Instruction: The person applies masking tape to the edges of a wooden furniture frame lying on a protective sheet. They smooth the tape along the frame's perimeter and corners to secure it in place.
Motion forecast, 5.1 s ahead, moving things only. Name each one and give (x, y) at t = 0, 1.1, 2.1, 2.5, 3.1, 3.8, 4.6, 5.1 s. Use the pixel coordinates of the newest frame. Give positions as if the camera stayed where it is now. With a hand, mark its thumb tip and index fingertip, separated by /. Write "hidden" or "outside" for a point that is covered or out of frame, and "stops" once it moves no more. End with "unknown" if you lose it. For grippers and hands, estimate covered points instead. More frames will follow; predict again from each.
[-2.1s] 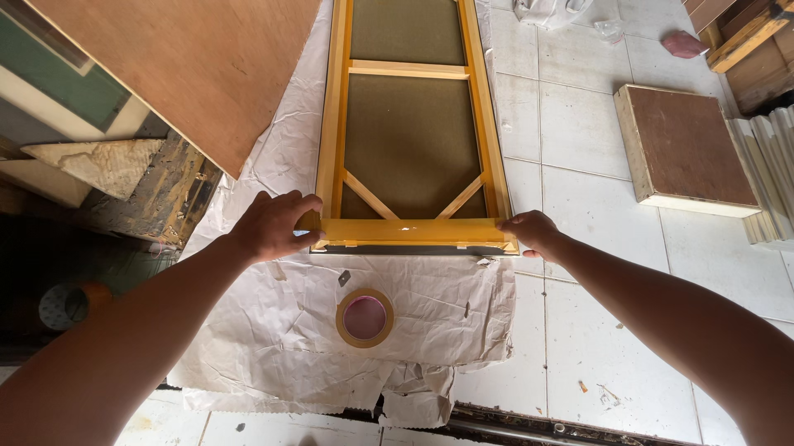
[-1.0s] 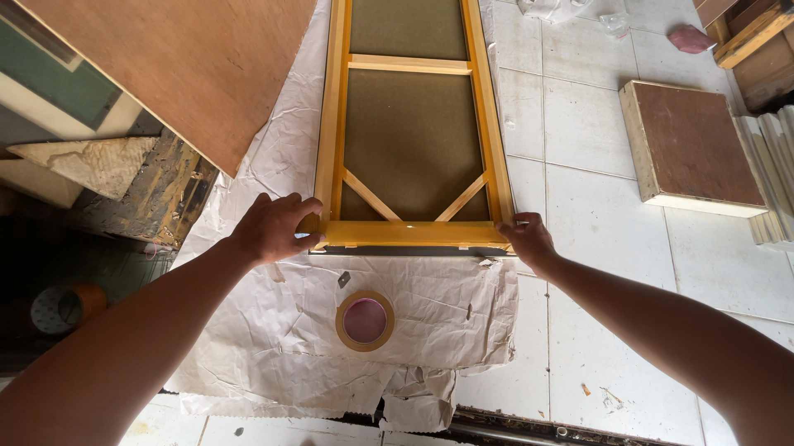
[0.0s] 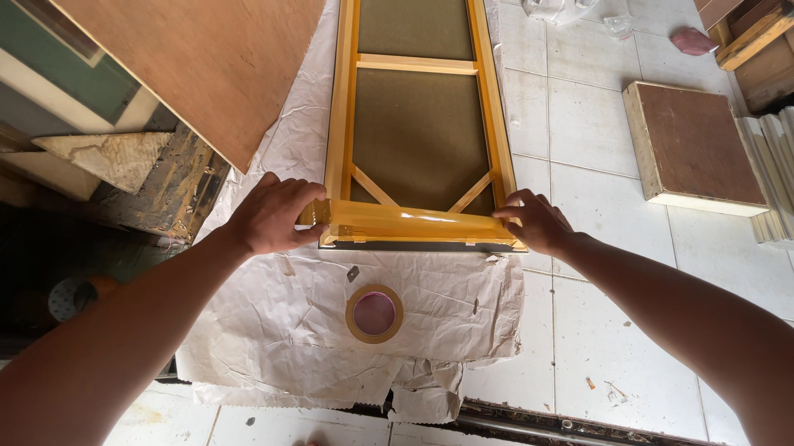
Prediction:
yellow-brown tape roll with blue-and-white core: (308, 212) (313, 217) (316, 218) (314, 218) (314, 218) (314, 219) (312, 220) (337, 178)
left hand: (324, 233)/(328, 200) (332, 239)/(336, 204) (333, 236)/(339, 205) (331, 238)/(339, 207) (332, 238)/(339, 208) (332, 238)/(336, 206) (333, 241)/(334, 209) (371, 171)/(358, 149)

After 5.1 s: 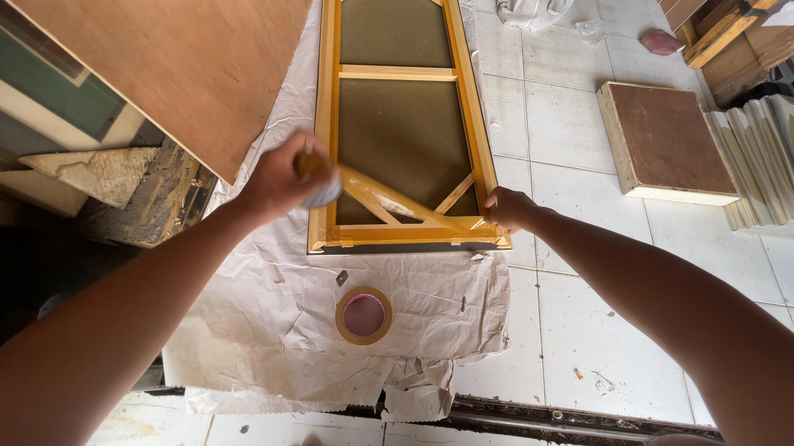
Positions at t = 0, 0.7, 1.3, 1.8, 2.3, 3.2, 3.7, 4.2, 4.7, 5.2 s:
yellow-brown tape roll with blue-and-white core: (318, 180) (362, 120) (338, 143) (325, 145) (293, 191) (292, 195) (291, 194) (289, 200) (290, 208) (292, 211)
left hand: (350, 171)/(338, 151) (350, 70)/(335, 97) (338, 94)/(314, 112) (333, 97)/(308, 110) (314, 183)/(302, 158) (312, 219)/(300, 186) (313, 219)/(304, 185) (312, 221)/(302, 190) (313, 228)/(302, 200) (315, 230)/(306, 203)
right hand: (484, 228)/(485, 211) (476, 221)/(477, 224) (491, 233)/(486, 231) (488, 225)/(476, 217) (487, 235)/(469, 221) (488, 249)/(467, 226) (473, 252)/(463, 224) (478, 229)/(467, 217) (480, 224)/(477, 211) (482, 223)/(481, 215)

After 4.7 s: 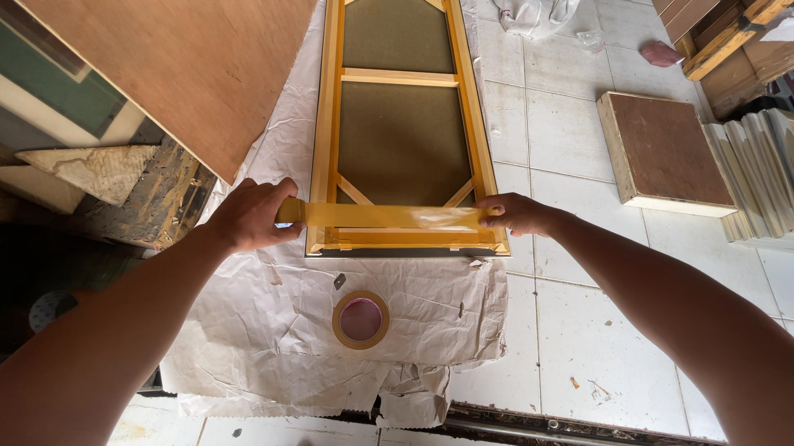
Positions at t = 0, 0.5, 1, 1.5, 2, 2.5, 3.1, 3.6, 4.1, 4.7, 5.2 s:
yellow-brown tape roll with blue-and-white core: (289, 211) (291, 214) (298, 216) (300, 218) (300, 220) (301, 222) (306, 223) (310, 221) (311, 221) (301, 219) (300, 219)
small metal razor blade: (339, 281) (339, 281) (339, 281) (339, 281) (339, 281) (339, 281) (339, 281) (339, 281) (339, 281) (340, 280) (339, 212)
left hand: (312, 231)/(301, 203) (314, 233)/(306, 206) (318, 234)/(320, 210) (320, 236)/(325, 213) (318, 239)/(321, 215) (318, 241)/(321, 217) (319, 241)/(325, 217) (320, 240)/(323, 217) (322, 240)/(325, 216) (311, 238)/(310, 206) (307, 236)/(310, 207)
right hand: (480, 231)/(476, 217) (481, 230)/(480, 222) (482, 235)/(503, 199) (481, 236)/(504, 197) (488, 237)/(512, 201) (483, 217)/(506, 221) (482, 218)/(505, 218) (359, 275)/(347, 245) (336, 270)/(343, 224) (339, 292)/(338, 285) (332, 222)/(340, 214)

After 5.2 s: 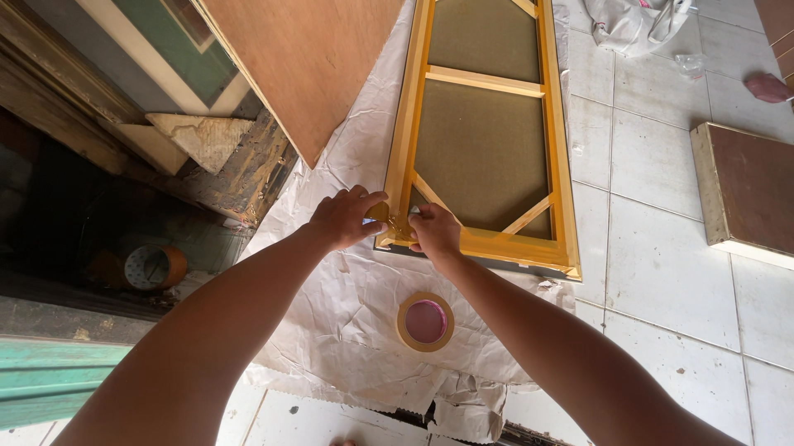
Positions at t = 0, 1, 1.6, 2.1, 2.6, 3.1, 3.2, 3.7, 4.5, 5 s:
yellow-brown tape roll with blue-and-white core: (376, 213) (374, 213) (326, 234) stops
small metal razor blade: (414, 212) (392, 220) hidden hidden hidden hidden hidden hidden (454, 221) (456, 229)
left hand: (381, 232)/(387, 203) (379, 230)/(386, 202) (350, 265)/(337, 243) (404, 267)/(414, 232) (382, 255)/(401, 231) (384, 252)/(404, 230) (384, 252)/(404, 230) (380, 254)/(401, 231) (416, 260)/(426, 233) (439, 271)/(454, 240)
right hand: (408, 221)/(415, 213) (396, 220)/(403, 229) (413, 241)/(416, 251) (422, 231)/(424, 240) (409, 225)/(415, 234) (406, 221)/(410, 232) (404, 221)/(411, 233) (404, 223)/(414, 236) (458, 226)/(456, 233) (458, 226)/(466, 238)

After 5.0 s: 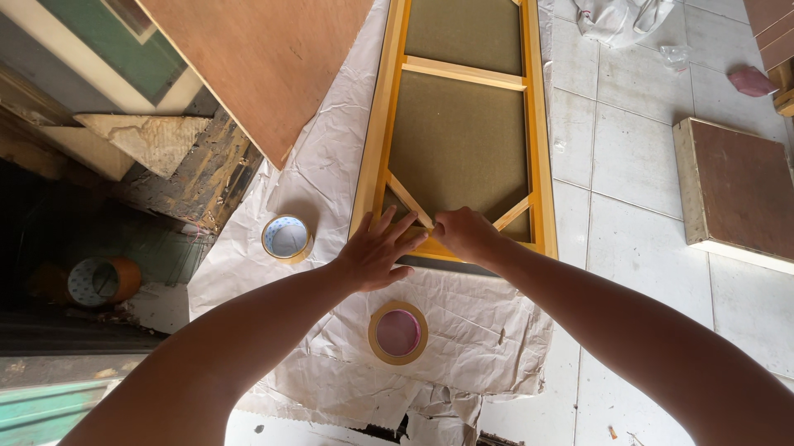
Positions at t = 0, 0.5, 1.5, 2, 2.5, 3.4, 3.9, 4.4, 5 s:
small metal razor blade: (431, 230) (429, 230) (453, 229) (488, 236) (485, 234) (428, 230) (436, 231) (444, 232) (450, 233)
left hand: (412, 276)/(428, 243) (416, 270)/(425, 232) (426, 265)/(428, 225) (423, 281)/(420, 245) (411, 285)/(413, 247) (406, 283)/(413, 247) (404, 284)/(413, 248) (411, 281)/(414, 244) (384, 260)/(394, 228)
right hand: (432, 229)/(440, 240) (428, 233)/(438, 247) (455, 233)/(463, 246) (492, 245)/(489, 249) (489, 245)/(488, 249) (428, 231)/(435, 241) (418, 233)/(434, 245) (445, 238)/(450, 254) (453, 244)/(456, 259)

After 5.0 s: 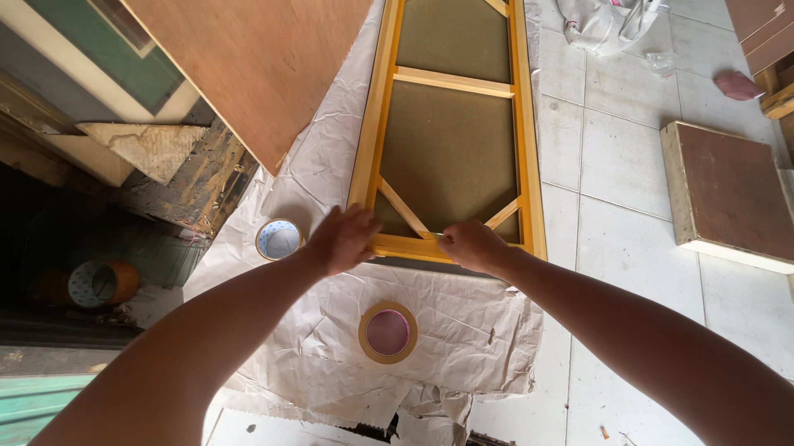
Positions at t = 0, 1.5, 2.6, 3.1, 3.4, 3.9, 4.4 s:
left hand: (376, 263)/(385, 231) (429, 267)/(429, 228) (425, 279)/(436, 242) (435, 284)/(445, 244) (450, 289)/(461, 249) (441, 289)/(454, 248) (456, 272)/(453, 244)
right hand: (442, 246)/(446, 261) (456, 248)/(458, 263) (435, 236)/(440, 250) (477, 235)/(477, 250) (462, 236)/(463, 253) (449, 235)/(457, 248) (473, 232)/(474, 249)

